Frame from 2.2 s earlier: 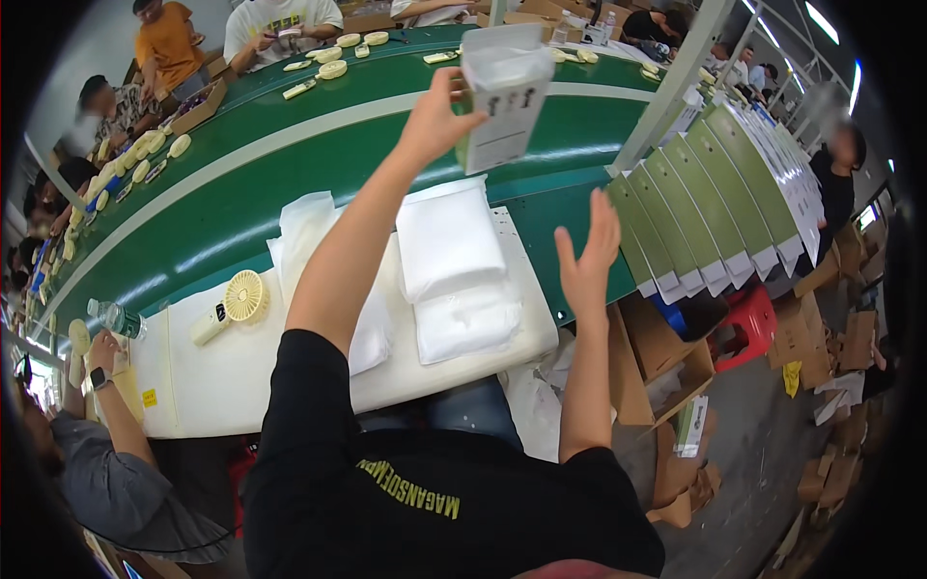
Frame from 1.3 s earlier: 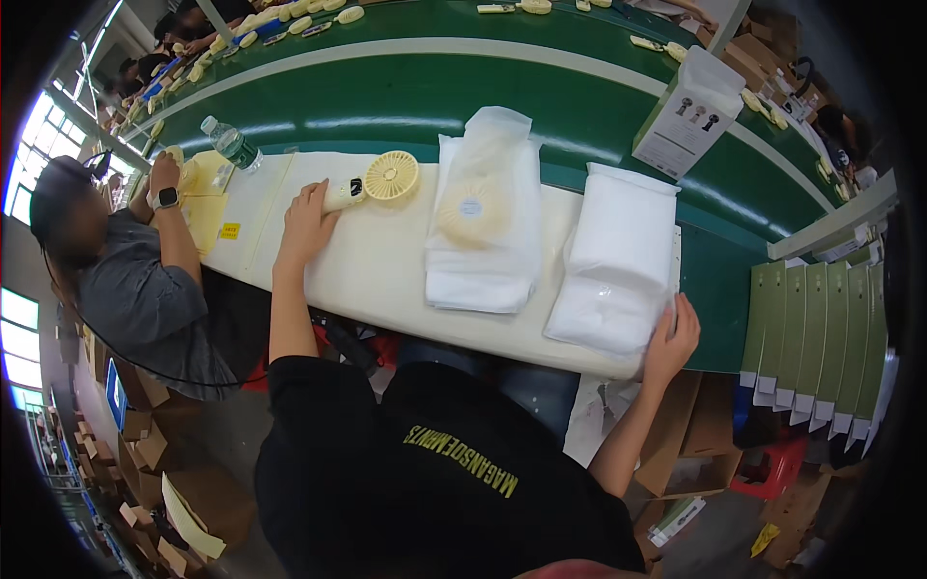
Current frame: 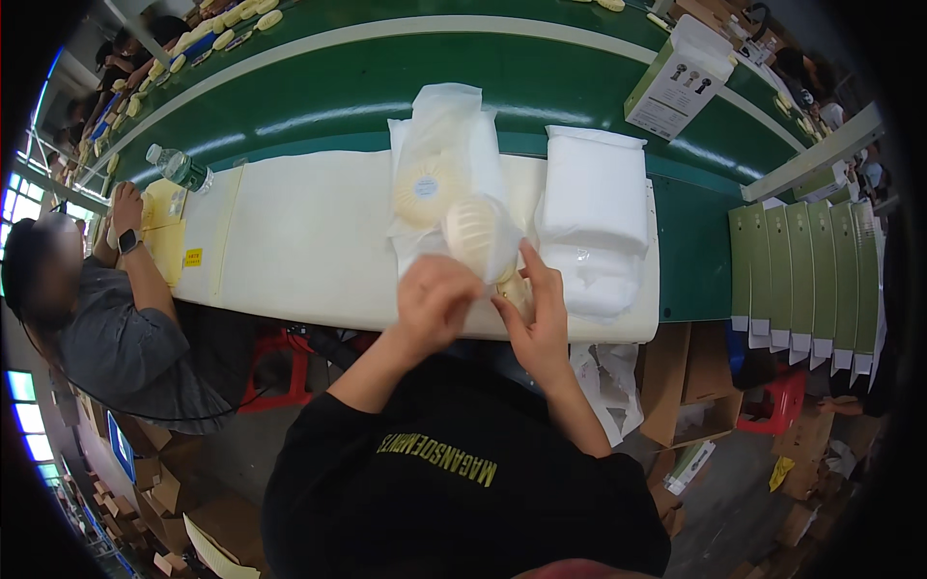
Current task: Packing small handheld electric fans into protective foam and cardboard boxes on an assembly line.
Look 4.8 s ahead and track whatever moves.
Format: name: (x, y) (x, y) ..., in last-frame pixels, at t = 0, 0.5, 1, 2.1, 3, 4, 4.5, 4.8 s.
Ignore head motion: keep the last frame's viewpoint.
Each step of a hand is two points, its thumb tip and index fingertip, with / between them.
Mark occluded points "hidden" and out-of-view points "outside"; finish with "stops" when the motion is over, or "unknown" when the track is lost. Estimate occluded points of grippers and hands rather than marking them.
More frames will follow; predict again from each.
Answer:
green and white fan box: hidden hidden hidden (667, 35) (623, 52) stops
cream handheld fan: (490, 261) (591, 199) (814, 400) hidden hidden hidden hidden hidden
cream handheld fan: hidden hidden hidden (276, 183) (281, 187) (573, 312) (521, 327) (471, 290)
white foam sleeve: (471, 239) (584, 215) (816, 399) hidden hidden hidden hidden hidden
white foam sleeve: hidden hidden hidden hidden hidden (457, 277) (452, 275) (435, 256)
left hand: (472, 281)/(474, 278) (539, 288)/(541, 257) (728, 347)/(738, 340) (619, 67)/(590, 7) (283, 207)/(272, 181) (452, 287)/(441, 274) (458, 276)/(459, 273) (425, 238)/(429, 229)
right hand: (506, 293)/(523, 243) (584, 327)/(592, 303) (836, 385)/(846, 400) (733, 143)/(767, 85) (605, 280)/(609, 253) (600, 327)/(550, 313) (556, 350)/(505, 315) (490, 316)/(497, 266)

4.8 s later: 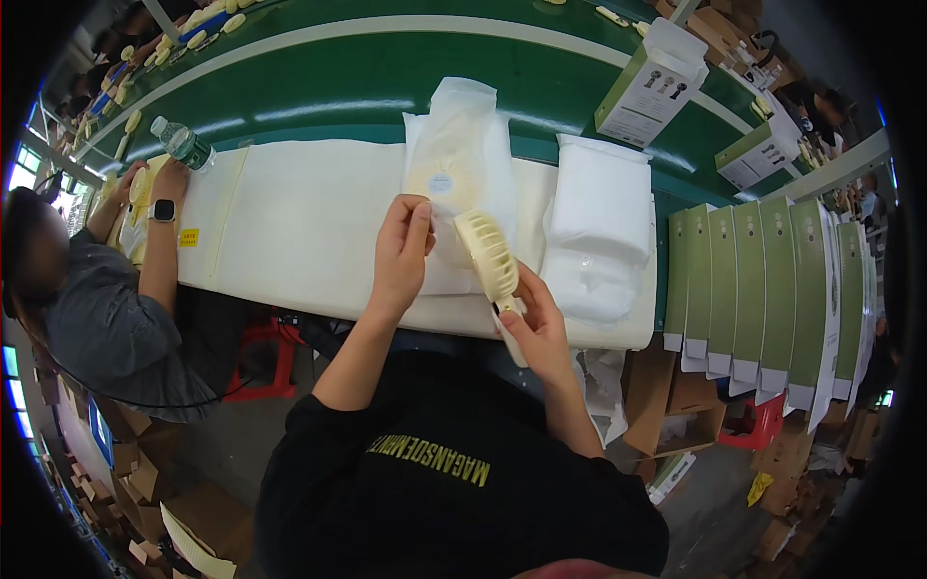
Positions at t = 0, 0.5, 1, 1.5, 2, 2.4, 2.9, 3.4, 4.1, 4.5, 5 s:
green and white fan box: (813, 307) (813, 307) (813, 307) (813, 307) (813, 307) (813, 307) (813, 307) (813, 307) (824, 317) (855, 271) (610, 56)
cream handheld fan: (497, 282) (547, 255) (554, 232) (563, 240) (587, 240) (634, 286) (587, 229) (628, 393) (698, 444) (824, 273) hidden
white foam sleeve: (452, 249) (539, 190) (559, 207) (575, 214) (590, 232) (661, 240) (562, 207) (629, 387) (727, 450) (846, 303) hidden
left hand: (444, 231)/(447, 222) (508, 302)/(522, 282) (479, 260)/(500, 244) (501, 289)/(503, 275) (512, 288)/(504, 255) (549, 315)/(525, 242) (532, 295)/(505, 224) (595, 375)/(602, 361) (787, 310)/(828, 333) (692, 177)/(746, 125) (565, 60)/(549, 21)
right hand: (502, 309)/(508, 262) (574, 243)/(593, 218) (541, 288)/(548, 275) (588, 272)/(629, 249) (575, 302)/(587, 290) (595, 294)/(610, 282) (550, 316)/(566, 309) (591, 372)/(644, 351) (752, 481)/(793, 459) (813, 307)/(869, 310) (585, 274)/(619, 244)

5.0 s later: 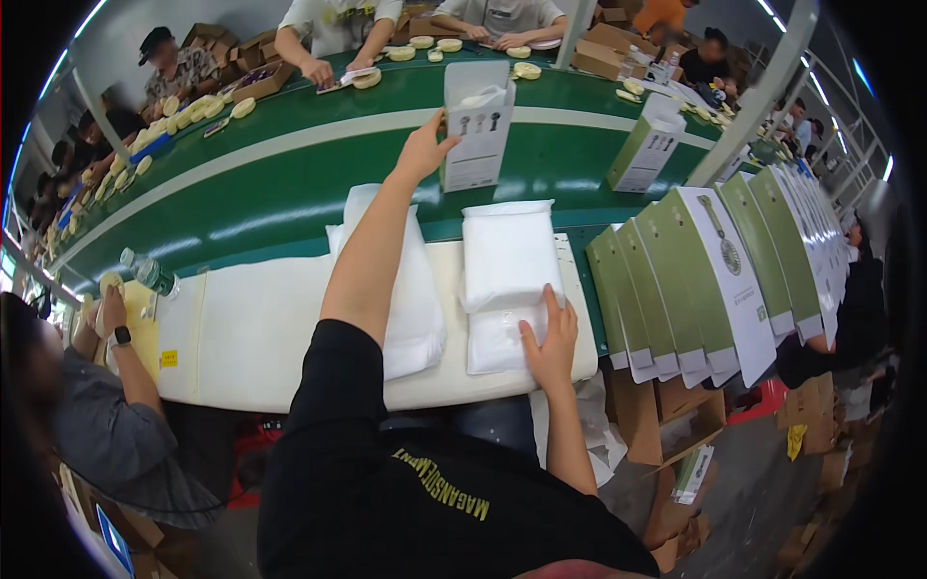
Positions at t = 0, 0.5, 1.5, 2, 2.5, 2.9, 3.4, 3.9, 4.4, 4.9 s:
green and white fan box: (477, 127) (580, 167) stops
left hand: (455, 140)/(435, 108) (392, 280)/(381, 248) (393, 317)/(378, 275) (394, 319)/(379, 279) (393, 315)/(381, 278) (368, 293)/(354, 265) (363, 292)/(358, 268) (346, 282)/(351, 266) stops

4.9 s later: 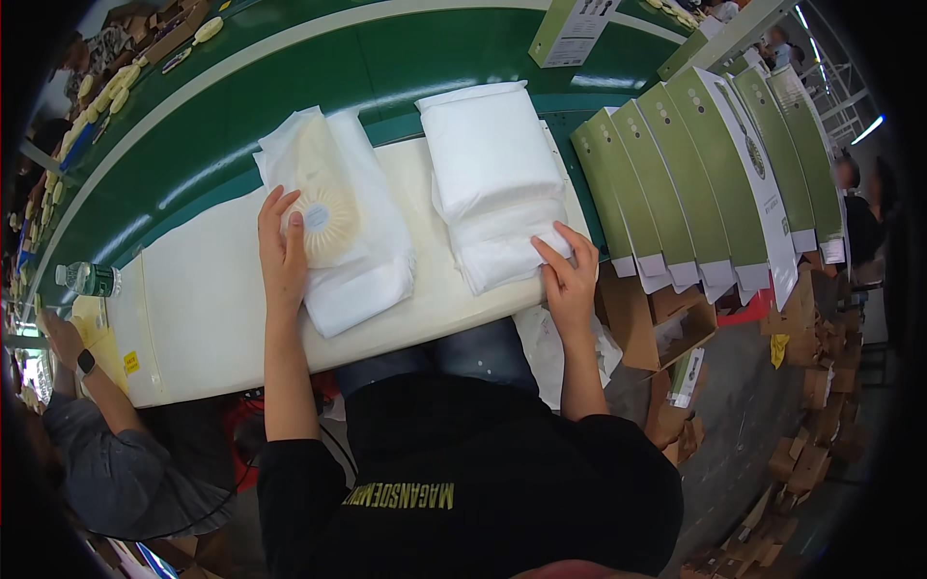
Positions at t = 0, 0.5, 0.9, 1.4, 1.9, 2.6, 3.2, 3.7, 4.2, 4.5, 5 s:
cream handheld fan: hidden hidden hidden hidden hidden (184, 239) (184, 239) (184, 239) (356, 221) (527, 245) (398, 315)
white foam sleeve: hidden hidden hidden hidden hidden hidden hidden hidden hidden (367, 276) (329, 277)
left hand: (295, 215)/(297, 193) (299, 213)/(299, 193) (302, 213)/(300, 193) (311, 230)/(310, 209) (494, 280)/(513, 261) (505, 225)/(503, 217) (519, 239)/(523, 229) (297, 235)/(280, 212) (336, 297)/(313, 271) (374, 294)/(363, 284) (371, 280)/(373, 267)
right hand: (547, 268)/(533, 246) (519, 281)/(500, 261) (513, 267)/(495, 245) (512, 281)/(508, 253) (557, 254)/(567, 240) (528, 241)/(517, 235) (532, 228)/(527, 217) (596, 265)/(605, 249) (431, 316)/(457, 253) (530, 270)/(533, 221) (449, 335)/(400, 295)

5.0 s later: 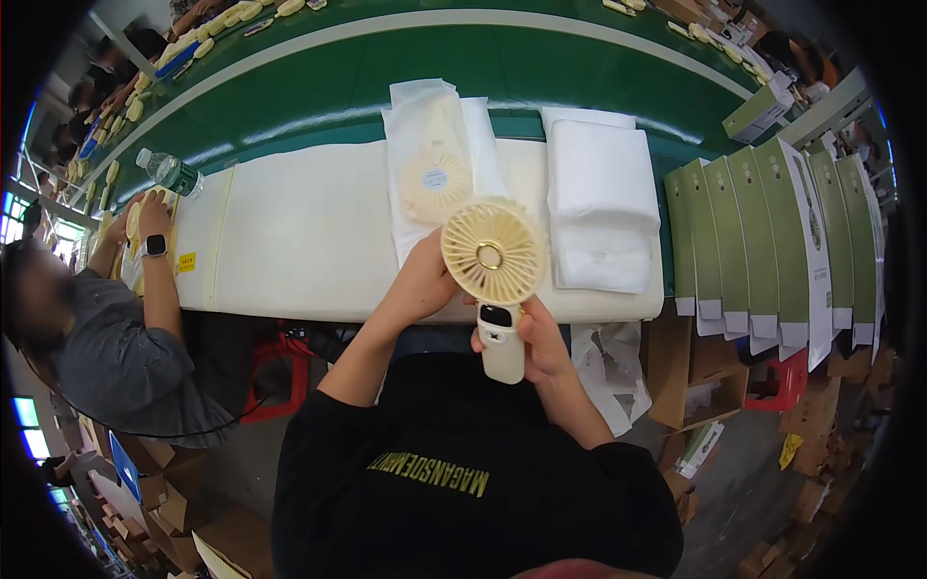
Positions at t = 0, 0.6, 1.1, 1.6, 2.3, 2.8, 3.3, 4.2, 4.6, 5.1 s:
green and white fan box: (794, 243) (794, 243) (794, 243) (794, 243) (816, 215) (559, 20) (573, 12) stops
cream handheld fan: (495, 282) (500, 263) (571, 241) (707, 285) (821, 415) hidden hidden hidden hidden hidden
white foam sleeve: (427, 239) (430, 245) (536, 196) (679, 318) (804, 420) hidden hidden hidden hidden hidden
left hand: (466, 253)/(470, 243) (479, 233)/(486, 220) (551, 301)/(545, 273) (610, 362)/(629, 337) (721, 197)/(795, 191) (519, 49)/(502, 17) (490, 58)/(483, 30) (374, 188)/(381, 204) (380, 192)/(384, 205) (381, 194)/(385, 206)
right hand: (530, 317)/(491, 273) (516, 295)/(508, 247) (559, 265)/(587, 215) (649, 317)/(695, 319) (844, 448)/(858, 404) (655, 195)/(683, 157) (541, 299)/(532, 282) (444, 507)/(357, 502) (588, 471)/(648, 501) (374, 495)/(311, 491)

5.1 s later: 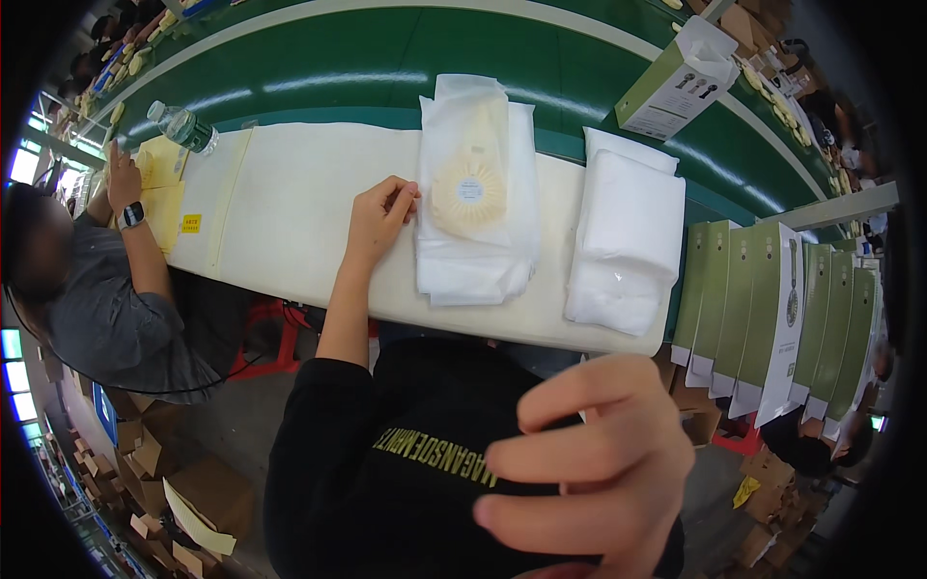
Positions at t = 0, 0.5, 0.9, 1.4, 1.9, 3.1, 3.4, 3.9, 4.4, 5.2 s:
green and white fan box: (771, 318) (771, 318) (771, 318) (771, 318) (771, 318) (771, 318) (771, 318) (771, 318) (764, 293) (628, 66)
cream handheld fan: hidden hidden (343, 153) (367, 124) (616, 261) (499, 286) (561, 263) (639, 366) (689, 460) hidden
white foam sleeve: hidden hidden hidden hidden (471, 272) (468, 238) (545, 205) (660, 393) (695, 464) hidden
left hand: (413, 186)/(415, 197) (414, 190)/(414, 192) (338, 204)/(338, 178) (346, 174)/(339, 152) (470, 297)/(474, 278) (465, 263)/(456, 253) (522, 323)/(519, 290) (588, 490)/(602, 472) (728, 316)/(769, 335) (602, 74)/(597, 26)
right hand: (468, 566)/outside (541, 280)/(528, 263) (547, 284)/(533, 269) (543, 290)/(536, 273) (616, 290)/(612, 246) (505, 317)/(524, 261) (557, 291)/(592, 256) (624, 408)/(691, 404) (736, 503)/(759, 447) (681, 206)/(707, 179)

